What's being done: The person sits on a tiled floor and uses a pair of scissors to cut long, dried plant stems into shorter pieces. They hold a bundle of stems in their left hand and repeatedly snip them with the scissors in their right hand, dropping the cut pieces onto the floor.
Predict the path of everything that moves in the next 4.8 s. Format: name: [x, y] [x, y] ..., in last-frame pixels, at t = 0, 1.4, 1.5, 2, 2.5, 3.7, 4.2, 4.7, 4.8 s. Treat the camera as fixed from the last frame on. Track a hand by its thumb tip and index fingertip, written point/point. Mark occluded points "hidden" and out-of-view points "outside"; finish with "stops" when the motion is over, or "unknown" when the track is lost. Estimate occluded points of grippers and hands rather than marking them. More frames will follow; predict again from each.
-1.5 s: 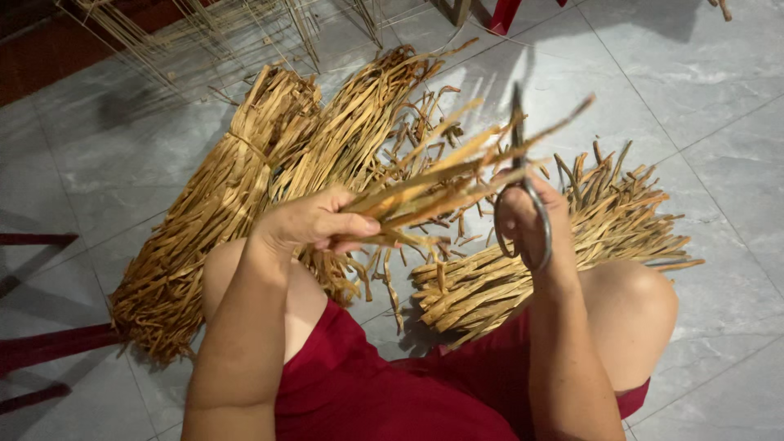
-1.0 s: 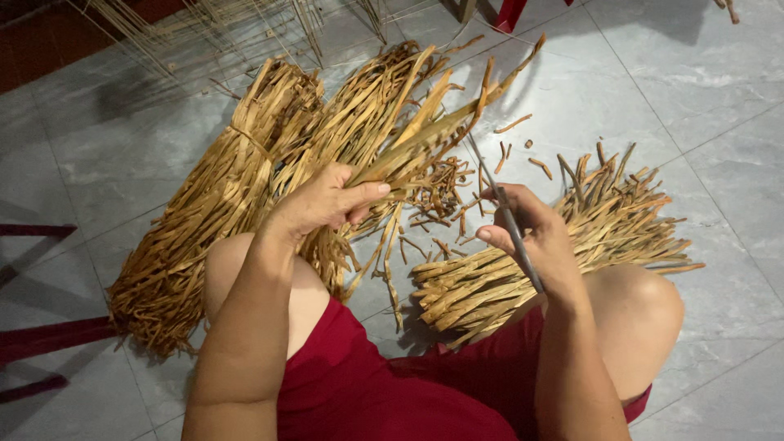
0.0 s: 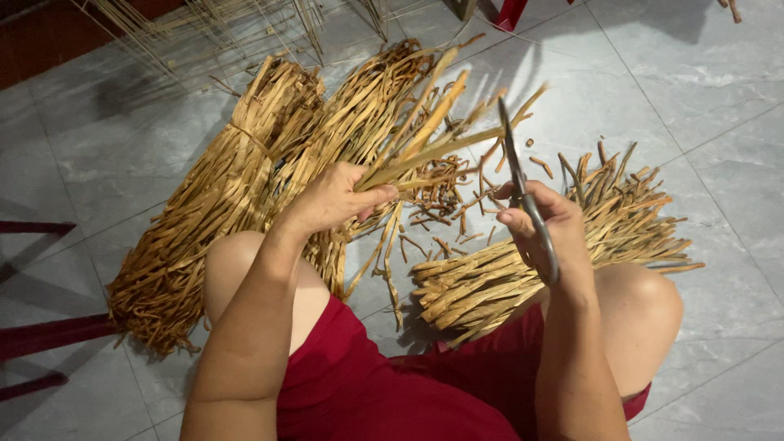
metal scissors: [521, 186] [469, 208] [469, 208] [475, 204] [479, 205] hidden outside outside outside
small bunch of dried stems: [377, 178] [371, 165] [371, 165] [384, 172] [390, 176] [513, 197] [631, 225] [566, 269] hidden
left hand: [391, 194]/[371, 212] [387, 165]/[395, 145] [391, 167]/[398, 147] [403, 172]/[402, 184] [406, 178]/[405, 185] [478, 253]/[468, 230] [483, 256]/[482, 227] [489, 301]/[485, 281] [493, 307]/[486, 282]
right hand: [503, 214]/[502, 196] [449, 234]/[456, 210] [449, 234]/[456, 211] [449, 223]/[461, 198] [452, 218]/[460, 199] [519, 178]/[547, 150] outside outside outside

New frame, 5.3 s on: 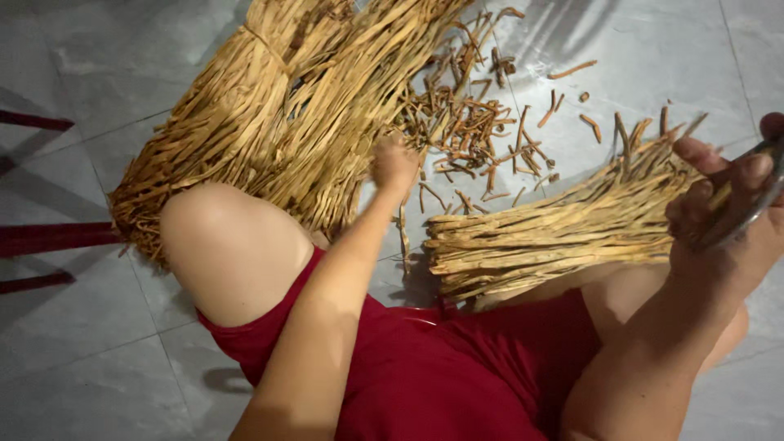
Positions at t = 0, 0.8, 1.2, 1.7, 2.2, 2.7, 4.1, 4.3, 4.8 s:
metal scissors: [753, 190] [733, 131] [752, 128] [719, 126] [635, 140] [534, 148] [577, 143] [563, 146] [545, 149]
thick bunch of dried stems: hidden [377, 122] [381, 115] [379, 57] [437, 107] [489, 142] [540, 157] [543, 153] [535, 159]
left hand: [419, 159]/[400, 141] [373, 167]/[350, 150] [392, 108]/[395, 123] [391, 23]/[396, 26] [460, 48]/[469, 66] [511, 102]/[516, 115] [524, 150]/[547, 126] [530, 154]/[526, 141] [522, 159]/[536, 143]
right hand: [754, 163]/[759, 142] [702, 149]/[711, 127] [719, 144]/[724, 123] [694, 145]/[709, 118] [576, 159]/[611, 143] [496, 169]/[518, 132] [590, 156]/[547, 151] [556, 163]/[537, 164] [552, 171]/[524, 166]

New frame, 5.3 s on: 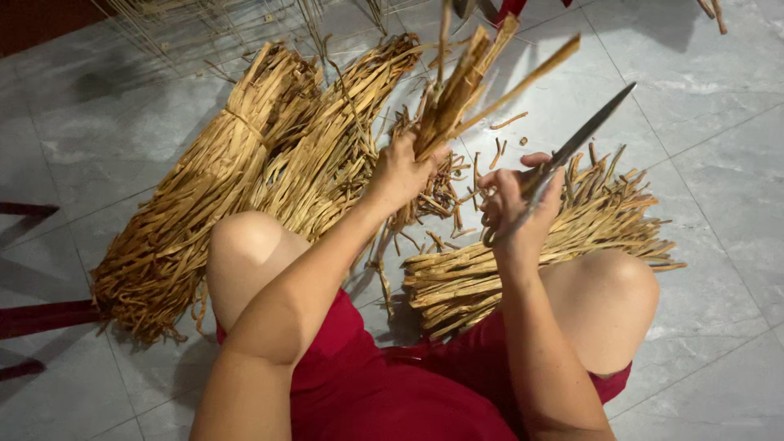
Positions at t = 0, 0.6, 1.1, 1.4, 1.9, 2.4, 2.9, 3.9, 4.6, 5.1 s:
metal scissors: [554, 165] [509, 163] [597, 157] [572, 154] [556, 158] [562, 177] [557, 177] [559, 145] stops
thick bunch of dried stems: [435, 132] [465, 162] [455, 150] [457, 159] [469, 175] [443, 179] [437, 182] [446, 168] [449, 175] [461, 183]
left hand: [442, 152]/[431, 157] [433, 186]/[445, 155] [461, 181]/[455, 170] [469, 189]/[464, 179] [470, 215]/[468, 179] [442, 215]/[440, 198] [437, 214]/[433, 204] [456, 201]/[459, 196] [456, 199]/[443, 216] [457, 190]/[456, 227]
right hand: [499, 170]/[519, 161] [485, 172]/[498, 166] [544, 161]/[555, 153] [528, 159]/[542, 152] [509, 163]/[531, 147] [544, 192]/[559, 148] [534, 196]/[552, 149] [506, 167]/[536, 151] [510, 169]/[530, 146] [494, 171]/[513, 150]

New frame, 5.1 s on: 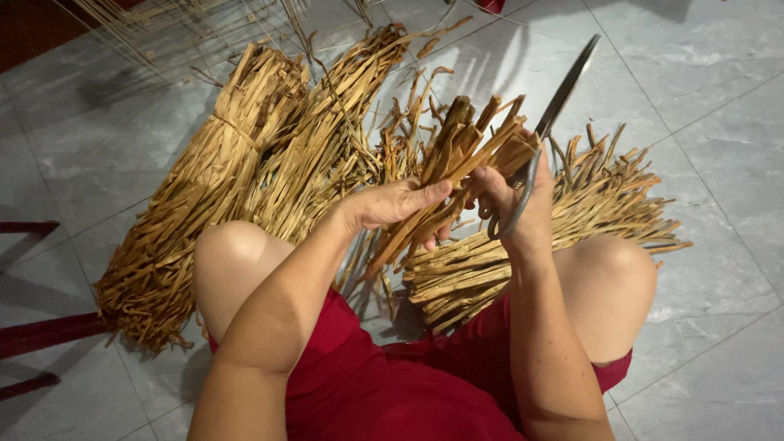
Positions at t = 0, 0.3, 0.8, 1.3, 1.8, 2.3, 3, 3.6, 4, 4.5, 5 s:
metal scissors: [539, 135] [528, 136] [502, 146] [461, 167] [499, 140] [410, 189] [422, 198] [464, 179] [470, 182] [472, 178] [488, 178]
thick bunch of dried stems: [447, 178] [443, 182] [310, 101] [474, 247] [471, 217] [394, 179] [330, 118] [359, 138] [367, 142] [373, 150] [379, 160]
left hand: [442, 185]/[446, 223] [456, 199]/[441, 218] [316, 74]/[342, 82] [506, 267]/[495, 257] [415, 191]/[434, 167] [396, 111]/[412, 90] [351, 86]/[369, 81] [380, 129]/[376, 153] [385, 141]/[373, 164] [393, 153]/[390, 158] [393, 169]/[395, 157]
right hand: [480, 165]/[499, 141] [468, 167]/[492, 140] [473, 157]/[474, 151] [449, 173]/[421, 178] [462, 170]/[472, 146] [392, 220]/[404, 173] [410, 220]/[416, 177] [449, 219]/[462, 165] [453, 220]/[467, 168] [457, 214]/[470, 165] [476, 208]/[478, 168]

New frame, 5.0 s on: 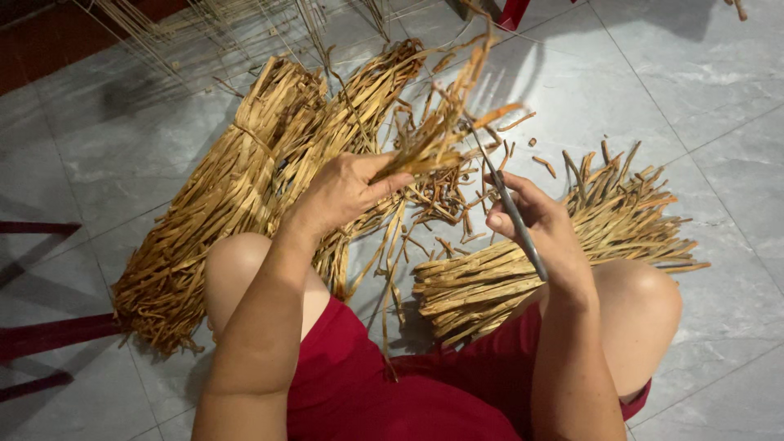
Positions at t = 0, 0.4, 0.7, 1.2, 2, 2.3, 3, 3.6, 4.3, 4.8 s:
metal scissors: [502, 190] [514, 183] [515, 182] [523, 174] [515, 196] [497, 195] [478, 199] [540, 170] [510, 188] [495, 179]
thick bunch of dried stems: [394, 169] [401, 178] [399, 175] [394, 170] [367, 144] [366, 147] [394, 170] [383, 159] [354, 152] [348, 152]
left hand: [408, 178]/[411, 166] [414, 190]/[410, 177] [409, 187]/[408, 178] [406, 182]/[408, 174] [381, 146]/[377, 159] [388, 145]/[384, 156] [419, 171]/[409, 153] [410, 160]/[414, 169] [377, 150]/[374, 167] [355, 148]/[379, 153]
right hand: [489, 219]/[493, 179] [503, 213]/[506, 171] [502, 211]/[506, 171] [504, 203]/[513, 175] [493, 212]/[505, 185] [479, 229]/[484, 188] [461, 237]/[472, 189] [516, 190]/[517, 170] [492, 213]/[494, 192] [496, 196]/[478, 177]

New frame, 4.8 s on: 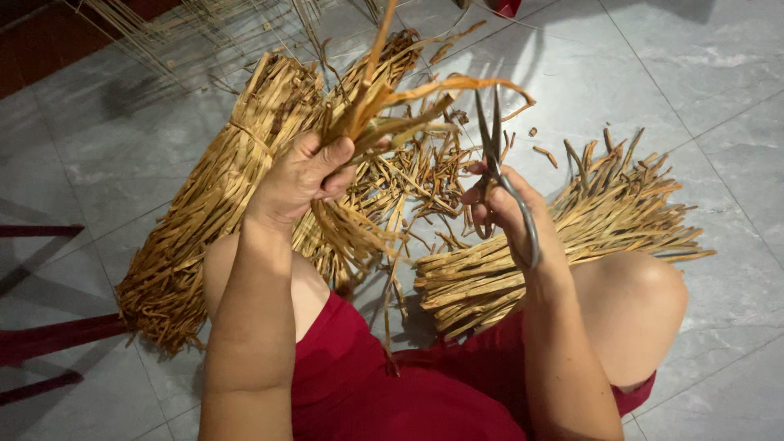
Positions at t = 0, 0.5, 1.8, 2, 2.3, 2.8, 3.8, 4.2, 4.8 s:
metal scissors: [495, 172] [505, 170] [474, 183] [493, 174] [452, 199] [474, 173] [432, 201] [460, 187] [472, 160]
thick bunch of dried stems: [343, 147] [324, 146] [345, 155] [334, 145] [330, 141] [336, 144] [340, 142] [392, 165] [402, 140]
left hand: [350, 143]/[375, 148] [315, 125]/[358, 133] [354, 143]/[383, 153] [334, 124]/[371, 135] [325, 119]/[372, 126] [332, 135]/[379, 141] [326, 123]/[380, 128] [387, 156]/[433, 171] [397, 138]/[432, 155]
right hand: [496, 189]/[478, 169] [497, 189]/[481, 180] [471, 206]/[456, 192] [486, 194]/[468, 181] [459, 210]/[435, 200] [477, 181]/[454, 177] [452, 214]/[417, 210] [463, 187]/[439, 183] [427, 220]/[449, 165]

